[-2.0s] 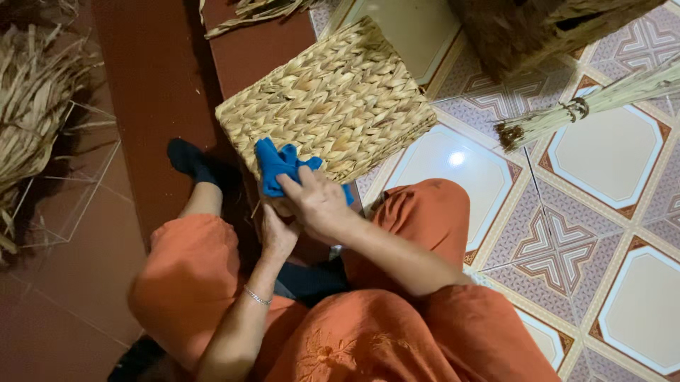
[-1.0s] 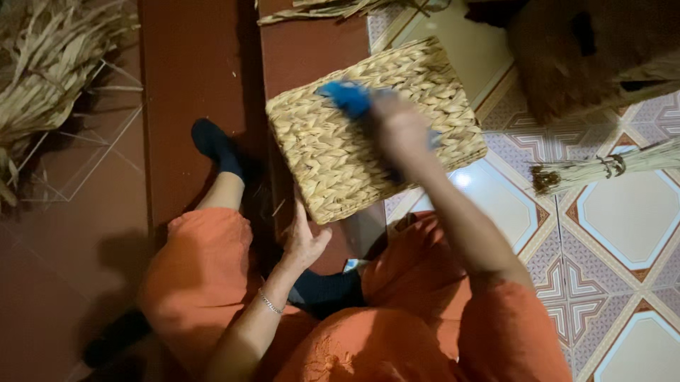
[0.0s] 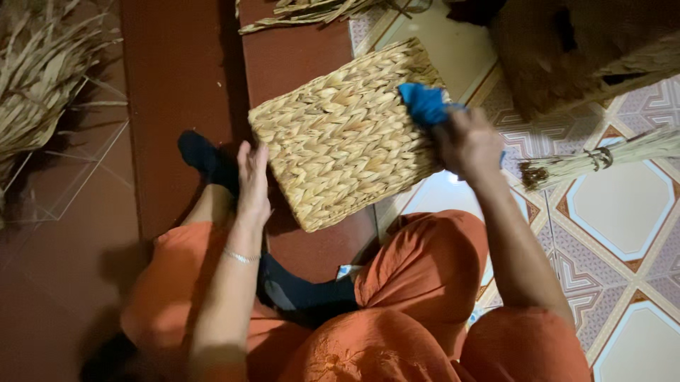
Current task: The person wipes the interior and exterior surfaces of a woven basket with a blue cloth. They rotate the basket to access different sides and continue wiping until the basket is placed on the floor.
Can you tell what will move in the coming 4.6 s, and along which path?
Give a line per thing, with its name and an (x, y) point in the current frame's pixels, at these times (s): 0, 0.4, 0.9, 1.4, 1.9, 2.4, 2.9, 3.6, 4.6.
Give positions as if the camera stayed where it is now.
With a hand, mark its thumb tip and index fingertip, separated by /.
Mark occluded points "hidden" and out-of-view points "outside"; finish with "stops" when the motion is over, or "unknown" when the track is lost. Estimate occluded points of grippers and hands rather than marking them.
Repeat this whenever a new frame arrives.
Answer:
light woven rectangular basket: (353, 134) (354, 131) (363, 106) (368, 118) (352, 126) (363, 118) (361, 127) (383, 120) (389, 119)
blue cloth: (427, 106) (472, 123) (475, 144) (351, 137) (470, 80) (308, 162) (396, 119) (496, 155) (489, 141)
left hand: (260, 149)/(246, 142) (269, 109)/(249, 93) (309, 191)/(267, 159) (317, 201)/(282, 163) (318, 204)/(278, 167) (309, 197)/(286, 169) (320, 201)/(284, 166) (423, 154)/(431, 134) (407, 162)/(428, 144)
right hand: (435, 128)/(446, 110) (475, 100)/(472, 95) (495, 123)/(488, 120) (345, 178)/(332, 150) (475, 102)/(489, 86) (328, 203)/(312, 183) (388, 159)/(395, 136) (527, 162)/(516, 148) (503, 139)/(506, 126)

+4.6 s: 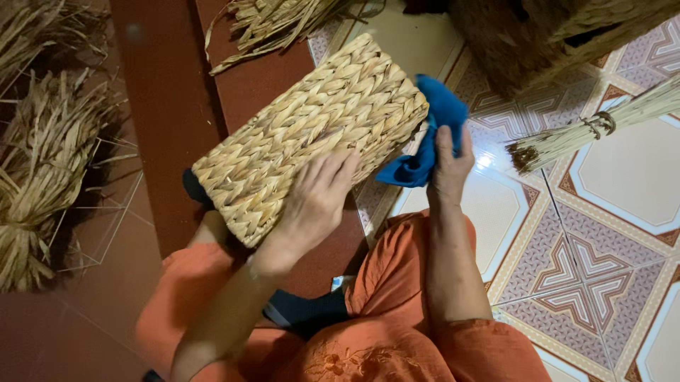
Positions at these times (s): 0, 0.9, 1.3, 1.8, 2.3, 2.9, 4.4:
light woven rectangular basket: (310, 138) (272, 157) (289, 152) (284, 174) (304, 171) (312, 161) (274, 149)
blue cloth: (433, 133) (336, 99) (252, 163) (345, 76) (255, 181) (286, 137) (351, 76)
left hand: (341, 173)/(353, 153) (272, 229)/(212, 198) (278, 238)/(224, 209) (286, 244)/(233, 226) (295, 262)/(245, 237) (293, 252)/(220, 211) (218, 210)/(180, 186)
right hand: (444, 128)/(450, 113) (346, 123)/(347, 103) (281, 187)/(261, 165) (353, 103)/(358, 77) (292, 199)/(262, 187) (299, 174)/(276, 150) (358, 99)/(359, 80)

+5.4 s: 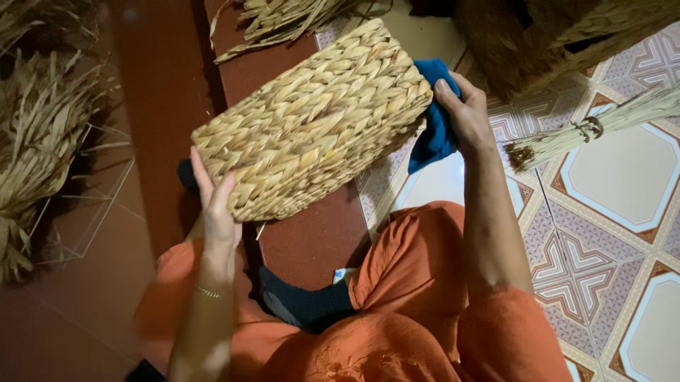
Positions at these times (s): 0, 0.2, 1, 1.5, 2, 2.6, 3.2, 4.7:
light woven rectangular basket: (313, 122) (314, 100) (322, 133) (324, 128) (315, 149) (321, 143) (308, 154) (294, 141)
blue cloth: (433, 115) (450, 83) (323, 162) (271, 208) (358, 81) (382, 68) (306, 245) (372, 167)
left hand: (230, 175)/(197, 143) (223, 174)/(193, 139) (242, 128)/(244, 151) (234, 130)/(237, 155) (232, 132)/(239, 156) (239, 124)/(237, 153) (257, 141)/(235, 122) (268, 218)/(261, 193)
right hand: (439, 80)/(435, 69) (456, 82)/(453, 55) (348, 194)/(336, 177) (305, 242)/(275, 229) (353, 121)/(357, 109) (383, 100)/(396, 78) (308, 284)/(306, 261) (359, 141)/(373, 124)

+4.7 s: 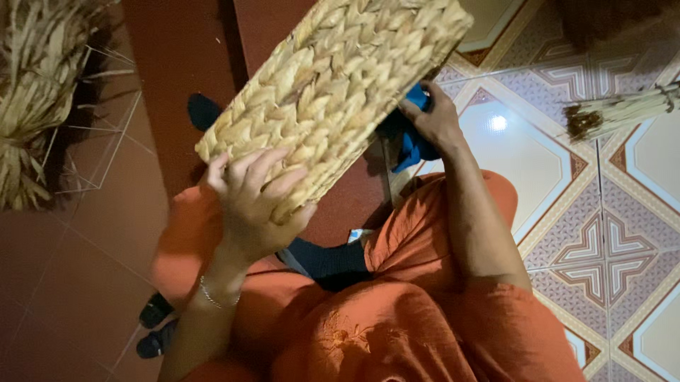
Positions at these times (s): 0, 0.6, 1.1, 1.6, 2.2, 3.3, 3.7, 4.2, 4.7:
light woven rectangular basket: (335, 95) (347, 91) (348, 94) (349, 87) (346, 79) (345, 75) (335, 92) (327, 101) (329, 96)
blue cloth: (412, 129) (375, 147) (358, 170) (374, 159) (425, 119) (400, 129) (334, 196) (410, 135) (328, 203)
left hand: (297, 186)/(292, 156) (287, 136)/(250, 84) (285, 140)/(251, 89) (292, 137)/(254, 87) (288, 133)/(250, 84) (273, 122)/(250, 82) (254, 128)/(226, 93) (197, 158)/(226, 123) (235, 174)/(249, 165)
right hand: (402, 97)/(420, 77) (327, 132)/(332, 110) (353, 144)/(357, 116) (330, 147)/(332, 141) (382, 86)/(393, 77) (357, 114)/(360, 104) (318, 185)/(319, 175) (364, 115)/(366, 107) (308, 192)/(313, 181)

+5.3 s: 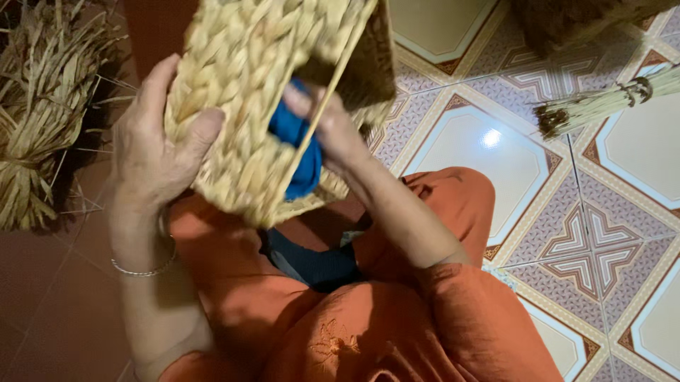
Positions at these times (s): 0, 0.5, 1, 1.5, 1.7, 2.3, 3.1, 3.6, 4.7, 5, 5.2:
light woven rectangular basket: (276, 95) (284, 108) (285, 116) (281, 108) (283, 108) (304, 94) (294, 75) (295, 83) (291, 89) (293, 86) (295, 83)
blue cloth: (297, 143) (347, 125) (316, 150) (375, 136) (326, 147) (376, 141) (313, 152) (417, 142) (442, 66) (415, 85) (406, 128)
left hand: (212, 115)/(180, 76) (235, 130)/(202, 76) (232, 131)/(207, 85) (228, 130)/(205, 84) (223, 131)/(202, 85) (237, 95)/(217, 41) (213, 60)/(183, 39) (172, 63)/(184, 62) (180, 59)/(182, 61) (176, 55)/(183, 63) (171, 52)/(179, 61)
right hand: (293, 107)/(286, 88) (330, 107)/(348, 99) (314, 173)/(310, 162) (340, 128)/(340, 120) (321, 164)/(316, 153) (337, 140)/(341, 141) (328, 133)/(321, 114) (420, 153)/(418, 128) (456, 83)/(465, 58) (416, 103)/(421, 88) (408, 113)/(411, 101)

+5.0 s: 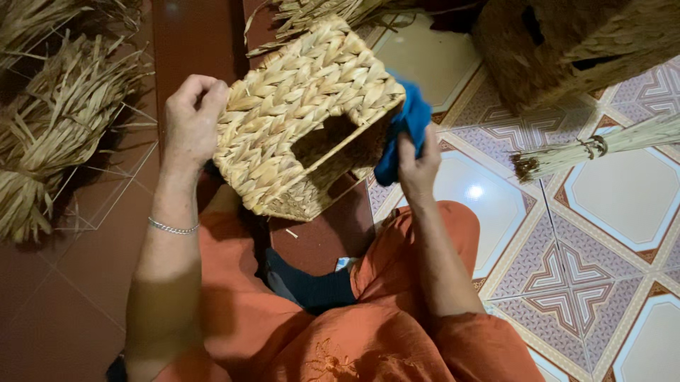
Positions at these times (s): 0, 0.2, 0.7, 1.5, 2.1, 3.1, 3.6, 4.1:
light woven rectangular basket: (308, 119) (308, 119) (305, 122) (279, 152) (328, 145) (336, 125) (328, 139) (330, 140)
blue cloth: (404, 125) (396, 164) (397, 128) (411, 139) (446, 126) (276, 152) (384, 83) (346, 111)
left hand: (221, 87)/(223, 95) (218, 85)/(220, 93) (211, 83)/(213, 94) (145, 157)/(167, 163) (236, 153)/(251, 142) (230, 141)/(239, 135) (229, 141)/(238, 135) (230, 141)/(233, 132)
right hand: (405, 139)/(409, 128) (397, 151)/(400, 142) (388, 144)/(402, 120) (412, 132)/(413, 122) (449, 135)/(456, 119) (291, 179)/(277, 166) (383, 111)/(381, 99) (368, 129)/(361, 109)

